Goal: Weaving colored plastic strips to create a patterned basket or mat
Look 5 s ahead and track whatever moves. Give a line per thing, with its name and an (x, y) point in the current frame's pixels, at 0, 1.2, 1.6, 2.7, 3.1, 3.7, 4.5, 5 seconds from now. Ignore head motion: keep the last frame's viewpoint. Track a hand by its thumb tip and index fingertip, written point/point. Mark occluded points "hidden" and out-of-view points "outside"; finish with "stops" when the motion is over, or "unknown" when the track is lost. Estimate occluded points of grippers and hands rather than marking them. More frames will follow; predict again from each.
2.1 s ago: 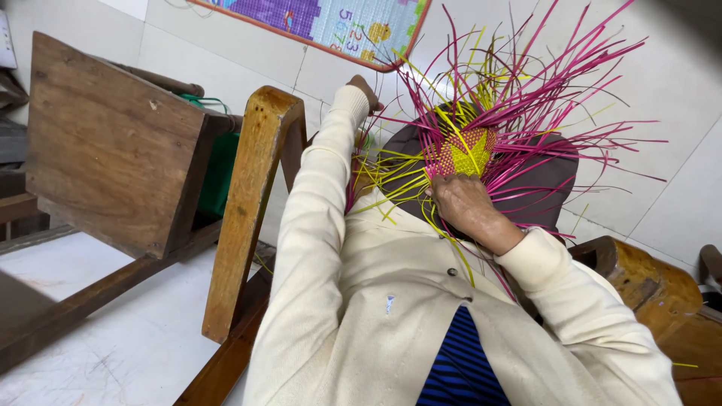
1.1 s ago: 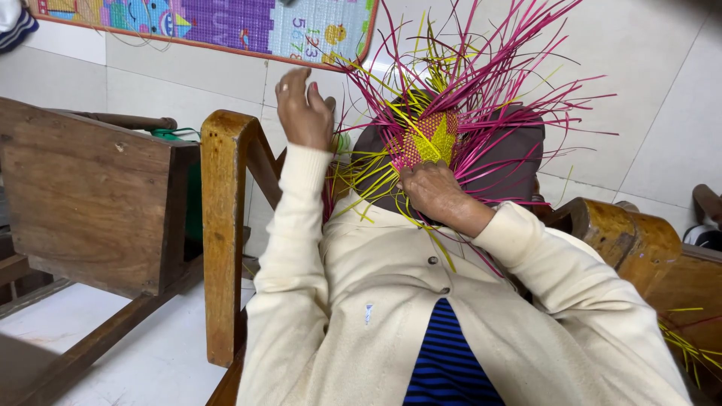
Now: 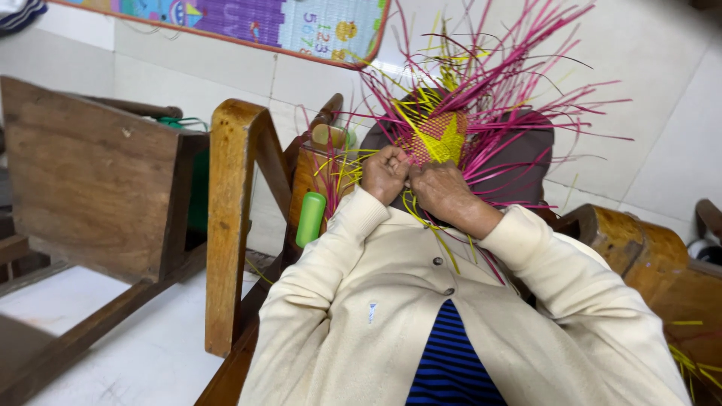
long pink plastic strip: hidden hidden (305, 129) (292, 142) (299, 148) (403, 165) (436, 115) (464, 105)
left hand: (408, 159)/(407, 158) (320, 139)/(300, 130) (321, 140)/(319, 134) (289, 145)/(293, 139) (302, 152)/(305, 150) (393, 170)/(404, 164) (328, 159)/(329, 159) (320, 162)/(322, 157)
right hand: (418, 183)/(418, 179) (410, 186)/(421, 180) (409, 185)/(420, 180) (412, 177)/(424, 169) (410, 180)/(421, 174) (396, 172)/(395, 150) (545, 66)/(542, 78) (650, 32)/(641, 47)

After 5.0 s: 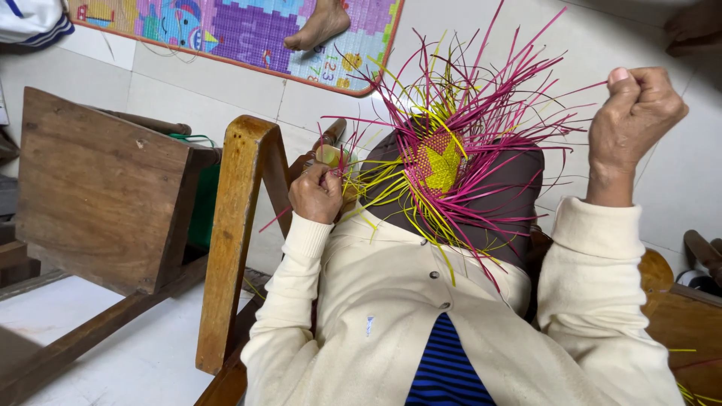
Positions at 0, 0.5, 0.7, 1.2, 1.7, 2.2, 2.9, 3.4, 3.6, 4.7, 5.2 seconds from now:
long pink plastic strip: (463, 131) (552, 115) (478, 169) (434, 195) (494, 151) (495, 148) (484, 147) (475, 141) (469, 138) (419, 199) (417, 211)
left hand: (327, 178)/(330, 174) (342, 182)/(348, 183) (389, 192)/(396, 193) (396, 204)/(402, 204) (352, 223)/(357, 220) (343, 232)/(349, 228) (303, 289)/(301, 271) (298, 257)/(298, 243) (298, 245)/(298, 229) (423, 199)/(426, 203) (420, 214)/(423, 215)
right hand: (626, 74)/(619, 87) outside (545, 127)/(553, 116) (418, 195)/(415, 189) (479, 132)/(478, 130) (494, 122)/(493, 119) (504, 126)/(493, 120) (494, 127)/(482, 123) (489, 128)/(478, 125) (428, 196)/(423, 187) (429, 210)/(424, 204)

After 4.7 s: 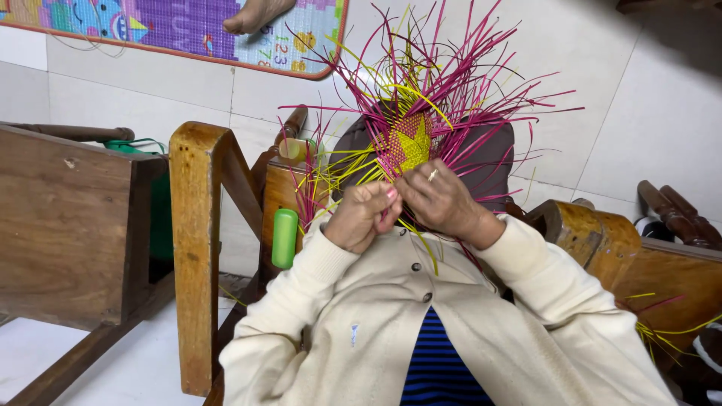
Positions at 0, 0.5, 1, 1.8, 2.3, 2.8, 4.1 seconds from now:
long pink plastic strip: (393, 193) (392, 205) (391, 209) (431, 212) (430, 219) (423, 190) (424, 193)
left hand: (397, 191)/(400, 194) (395, 207)/(399, 207) (394, 208)/(396, 209) (423, 211)/(429, 207) (438, 221)/(436, 222) (429, 193)/(417, 188) (427, 198)/(419, 197)
right hand: (402, 192)/(395, 182) (404, 205)/(399, 198) (396, 207)/(393, 201) (452, 211)/(442, 203) outside (706, 354)/(717, 344) (572, 284)/(572, 288)

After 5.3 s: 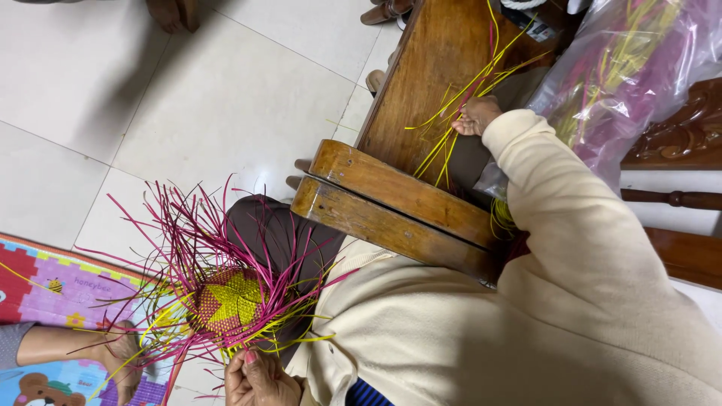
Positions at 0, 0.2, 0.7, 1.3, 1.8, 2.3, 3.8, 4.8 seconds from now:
long pink plastic strip: (247, 354) (248, 354) (249, 351) (250, 347) (252, 346) (251, 346) hidden (261, 370)
long yellow plastic strip: hidden hidden hidden hidden (467, 108) (475, 95) (356, 225) (254, 270)
left hand: (248, 355)/(252, 354) (249, 353)/(252, 351) (250, 352)/(252, 351) (250, 348)/(253, 347) (252, 347)/(255, 346) (253, 346)/(256, 347) (308, 298)/(302, 278) (268, 361)/(276, 362)
right hand: (466, 109)/(459, 115) (457, 112)/(455, 119) (470, 114)/(462, 120) (468, 124)/(469, 117) (458, 114)/(457, 119) (478, 90)/(475, 93) (316, 271)/(312, 272) (270, 246)/(235, 245)

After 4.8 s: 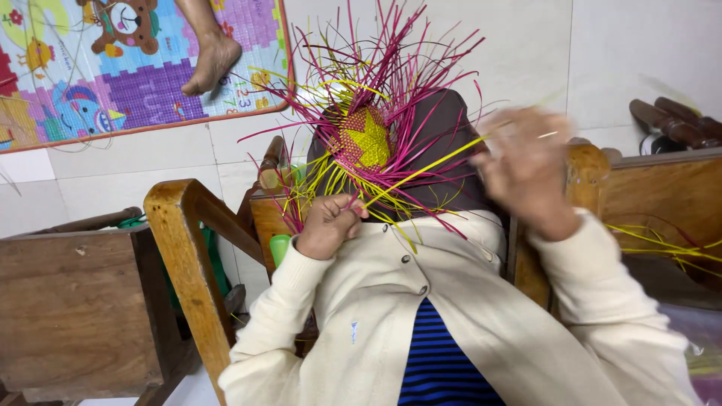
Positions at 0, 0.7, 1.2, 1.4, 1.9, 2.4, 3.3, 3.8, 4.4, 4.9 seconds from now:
long pink plastic strip: (350, 206) (343, 229) (252, 225) (287, 194) (402, 184) (398, 187) (287, 186) (261, 187) (341, 190) (235, 196)
long yellow plastic strip: (457, 152) (499, 142) (455, 151) (457, 162) (433, 184) (423, 181) (326, 211) (311, 178) (377, 173) (333, 180)
left hand: (359, 208)/(365, 216) (355, 237)/(363, 241) (312, 211)/(315, 204) (346, 194)/(353, 186) (416, 188)/(425, 188) (406, 188)/(420, 184) (299, 171)/(310, 170) (276, 168)/(275, 173) (369, 173)/(361, 173) (326, 179)/(326, 181)
right hand: (493, 155)/(491, 124) (433, 163)/(427, 158) (463, 145)/(454, 145) (446, 184)/(429, 172) (441, 185)/(428, 178) (434, 177)/(427, 176) (460, 205)/(460, 209) outside (609, 142)/(606, 127) (345, 179)/(326, 178)

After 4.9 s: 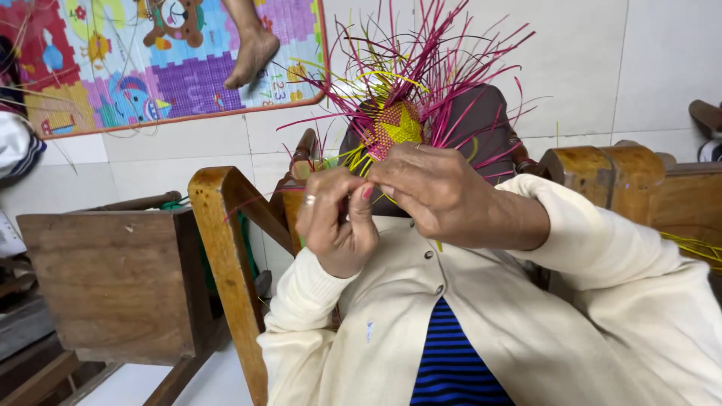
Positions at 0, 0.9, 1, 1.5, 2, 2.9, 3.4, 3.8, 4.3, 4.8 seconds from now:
long pink plastic strip: (276, 194) (307, 172) (304, 176) (270, 188) (342, 175) hidden hidden hidden hidden hidden
long yellow plastic strip: (370, 180) (371, 163) (375, 160) (346, 165) (369, 146) (340, 155) (415, 180) (343, 156) (391, 141) (392, 144)
left hand: (364, 180)/(363, 181) (330, 172)/(332, 179) (325, 174)/(327, 180) (341, 170)/(343, 172) (363, 168)/(368, 166) (332, 170)/(342, 168) (402, 179)/(410, 173) (272, 173)/(272, 169) (378, 154)/(385, 153) (391, 156)/(391, 156)
right hand: (383, 180)/(363, 178) (416, 149)/(411, 151) (428, 143)/(424, 143) (354, 166)/(352, 164) (362, 153)/(367, 124) unknown

